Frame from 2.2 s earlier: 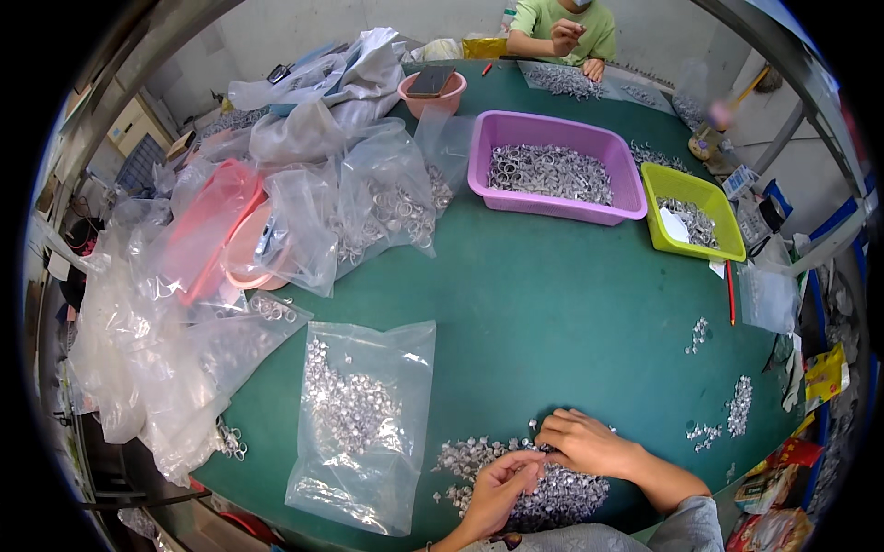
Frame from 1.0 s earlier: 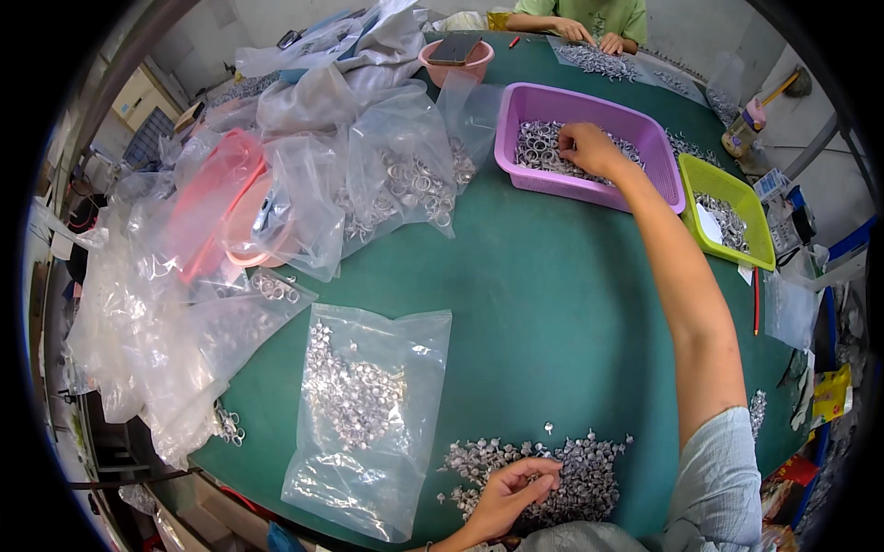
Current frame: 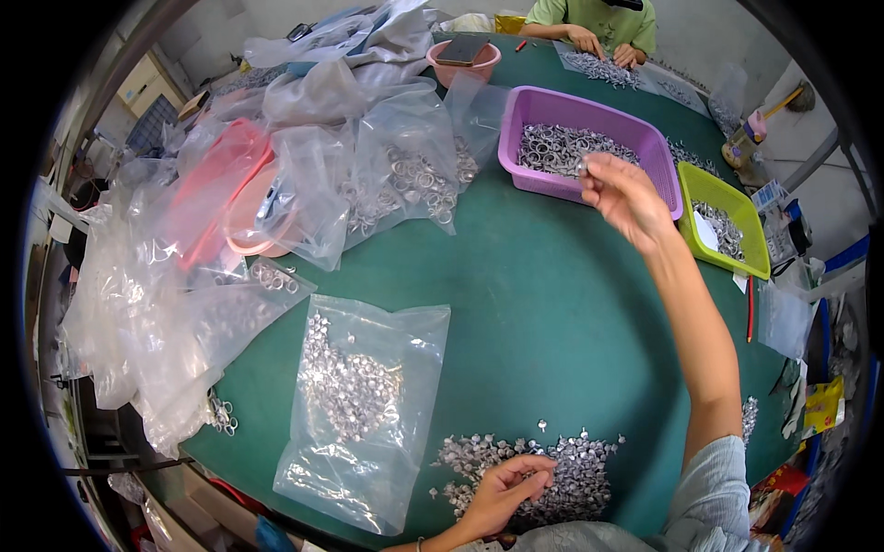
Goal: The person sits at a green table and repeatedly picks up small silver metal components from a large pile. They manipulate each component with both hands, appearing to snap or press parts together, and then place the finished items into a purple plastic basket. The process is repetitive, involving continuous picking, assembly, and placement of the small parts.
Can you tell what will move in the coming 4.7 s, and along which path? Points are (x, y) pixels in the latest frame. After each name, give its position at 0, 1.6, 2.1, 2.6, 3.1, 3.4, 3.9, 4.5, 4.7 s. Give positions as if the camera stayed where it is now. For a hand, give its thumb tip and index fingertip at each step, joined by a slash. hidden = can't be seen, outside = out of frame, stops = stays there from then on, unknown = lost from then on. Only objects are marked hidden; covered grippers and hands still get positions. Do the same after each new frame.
small silver metal part: (581, 164) (581, 139) (634, 220) hidden hidden hidden hidden hidden hidden
small silver metal stud: hidden hidden hidden hidden hidden hidden (574, 542) outside outside
left hand: (543, 476)/(554, 465) (543, 477)/(554, 465) (544, 479)/(557, 466) (545, 480)/(557, 469) (546, 480)/(556, 471) (544, 531)/(554, 523) outside/(570, 536) outside outside
right hand: (592, 166)/(582, 158) (586, 145)/(585, 134) (630, 229)/(642, 198) (630, 242)/(626, 232) (566, 495)/(565, 486) (574, 488)/(576, 488) (575, 546)/(585, 545) outside outside

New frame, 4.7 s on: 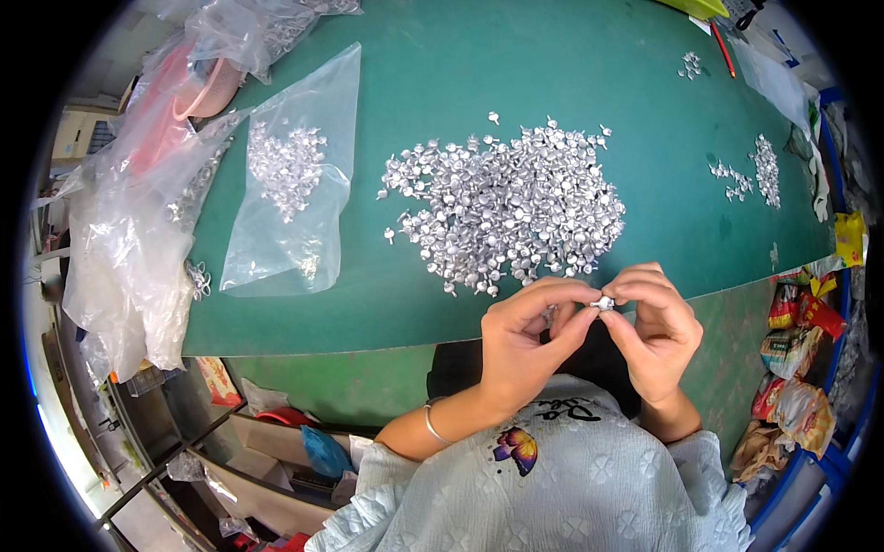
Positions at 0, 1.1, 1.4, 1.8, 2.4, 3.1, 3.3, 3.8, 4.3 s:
small silver metal stud: hidden (610, 238) (629, 252) (599, 305) (596, 332) (607, 351) (608, 348) (719, 196) hidden
handful of silver metal studs: (550, 313) (546, 307) (545, 306) (552, 321) (548, 337) (558, 355) (560, 355) (540, 315) (539, 304)
left hand: (589, 314)/(596, 292) (554, 307)/(575, 300) (569, 300)/(579, 282) (590, 325)/(593, 303) (584, 344)/(591, 322) (590, 360)/(599, 343) (589, 354)/(599, 337) (571, 313)/(574, 296) (568, 300)/(571, 284)
right hand: (601, 315)/(615, 288) (615, 247)/(618, 233) (640, 251)/(639, 238) (610, 296)/(606, 288) (610, 316)/(607, 308) (616, 338)/(622, 323) (616, 335)/(622, 323) (727, 193)/(729, 194) (571, 253)/(575, 215)

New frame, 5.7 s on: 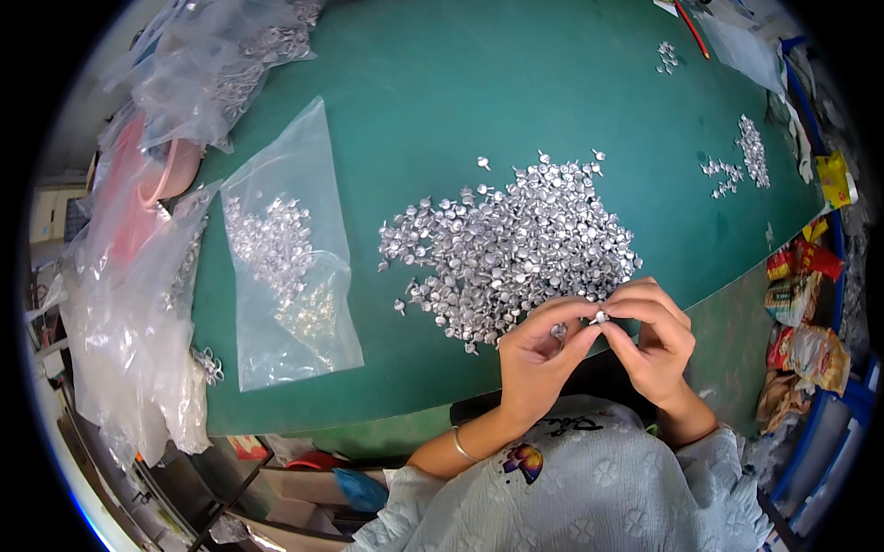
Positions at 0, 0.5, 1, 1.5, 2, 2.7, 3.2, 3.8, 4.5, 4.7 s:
small silver metal stud: (599, 317) (601, 330) (600, 303) (688, 295) (761, 353) (752, 380) (753, 387) (708, 225) hidden hidden
handful of silver metal studs: (558, 330) (554, 340) (557, 307) (653, 297) (737, 347) (718, 369) (717, 377) hidden hidden hidden
left hand: (592, 332)/(594, 305) (582, 341)/(590, 323) (585, 304)/(588, 289) (673, 296)/(675, 286) (747, 354)/(759, 342) (733, 381)/(748, 369) (739, 387)/(756, 378) (643, 328)/(656, 317) (575, 337)/(595, 302) (577, 337)/(598, 308)
right hand: (602, 324)/(609, 308) (600, 338)/(615, 320) (610, 318)/(615, 299) (696, 304)/(702, 292) (759, 357)/(774, 345) (749, 389)/(762, 372) (743, 393)/(759, 380) (713, 235)/(712, 228) (584, 261)/(583, 237) (589, 260)/(585, 246)

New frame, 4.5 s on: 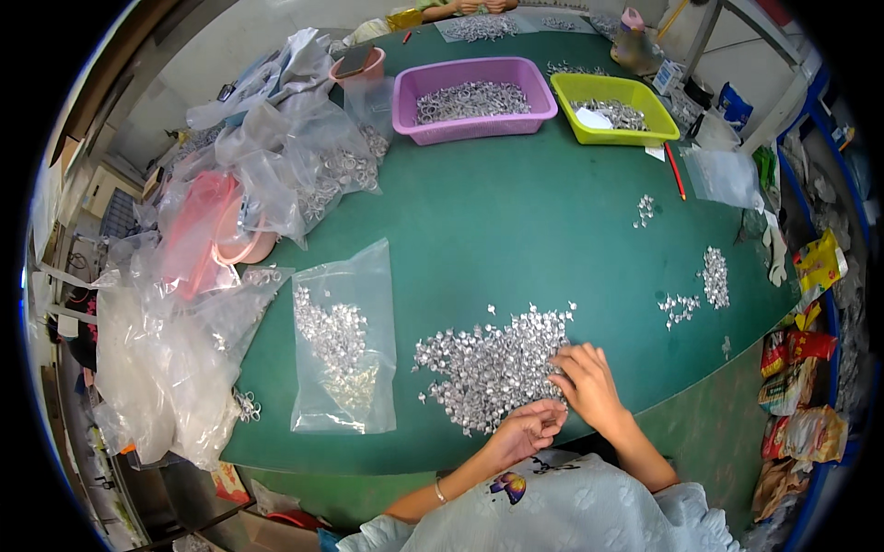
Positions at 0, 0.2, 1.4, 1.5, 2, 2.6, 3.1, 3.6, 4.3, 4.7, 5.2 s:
small silver metal stud: hidden hidden (614, 395) (623, 400) (618, 430) (584, 427) (562, 419) hidden hidden hidden hidden
small silver metal stud: hidden hidden hidden hidden hidden hidden hidden hidden (562, 384) (606, 365) (639, 342)
handful of silver metal studs: hidden hidden (586, 407) (593, 412) (584, 438) (547, 431) (539, 425) hidden hidden hidden hidden
left hand: (544, 431)/(562, 407) (545, 430)/(563, 411) (609, 401)/(605, 384) (619, 408)/(617, 389) (610, 437)/(616, 423) (577, 437)/(578, 424) (556, 426)/(555, 423) (541, 433)/(549, 419) (547, 439)/(563, 426) (540, 429)/(554, 418) (540, 431)/(552, 422)
right hand: (556, 379)/(556, 362) (560, 378)/(557, 368) (622, 399)/(617, 392) (631, 403)/(626, 395) (624, 438)/(622, 425) (589, 431)/(589, 421) (572, 417)/(569, 411) (584, 374)/(590, 369) (566, 389)/(569, 380) (610, 368)/(611, 364) (622, 355)/(621, 349)

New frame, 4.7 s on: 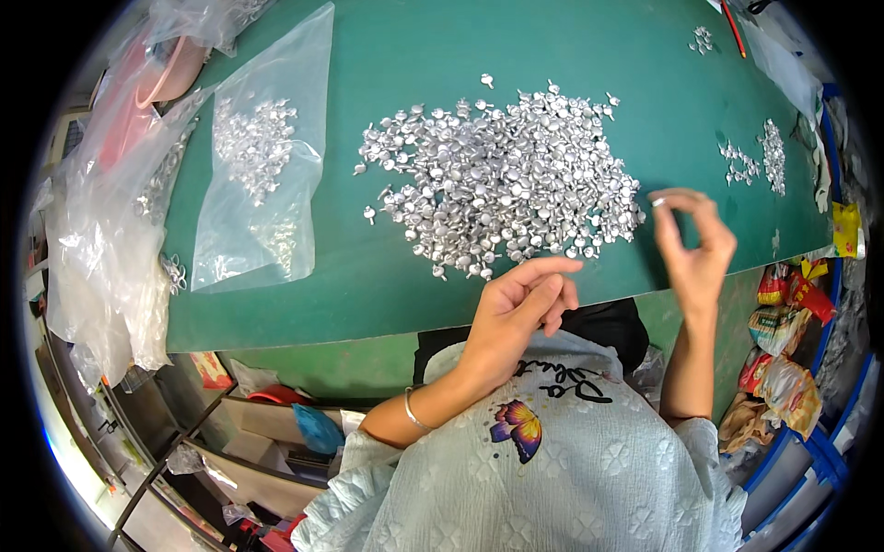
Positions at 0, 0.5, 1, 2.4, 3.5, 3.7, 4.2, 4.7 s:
small silver metal stud: (658, 201) (698, 186) (728, 175) hidden hidden hidden hidden hidden
small silver metal stud: hidden hidden hidden hidden (615, 336) (627, 338) (633, 343) (718, 182)
handful of silver metal studs: hidden hidden hidden hidden (562, 342) (582, 348) (579, 353) hidden
left hand: (557, 281)/(579, 266) (555, 284)/(574, 273) (550, 289)/(569, 278) (577, 293)/(594, 287) (609, 351)/(609, 325) (617, 355)/(621, 328) (625, 355)/(628, 336) (589, 287)/(602, 272)
right hand: (662, 208)/(665, 202) (679, 194)/(681, 184) (729, 192)/(735, 182) (586, 212)/(588, 191) (616, 335)/(623, 329) (625, 347)/(632, 345) (633, 345)/(643, 340) (725, 191)/(726, 189)

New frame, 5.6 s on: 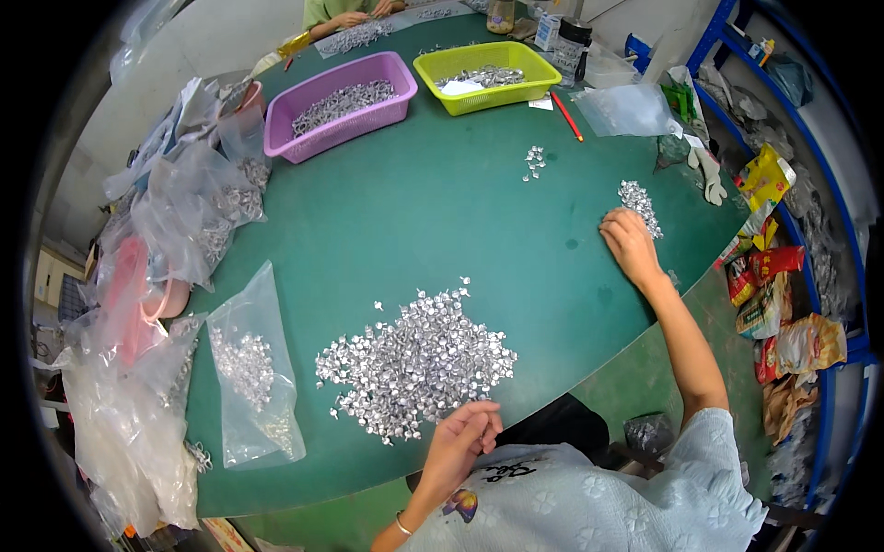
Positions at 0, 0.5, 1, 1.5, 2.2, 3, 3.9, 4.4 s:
handful of silver metal studs: hidden (492, 465) hidden hidden hidden hidden (453, 440) (449, 442)
left hand: (484, 416)/(497, 407) (500, 438)/(519, 437) (487, 438)/(498, 443) (494, 444)/(511, 435) (493, 437)/(507, 425) (463, 427)/(470, 408) (469, 430)/(469, 408) (462, 426)/(471, 414)
right hand: (605, 235)/(607, 229) (468, 374)/(463, 321) (449, 439)/(429, 400) (473, 336)/(472, 330) (465, 343)/(464, 337) (469, 384)/(464, 380) (508, 376)/(506, 372) (499, 396)/(493, 384)

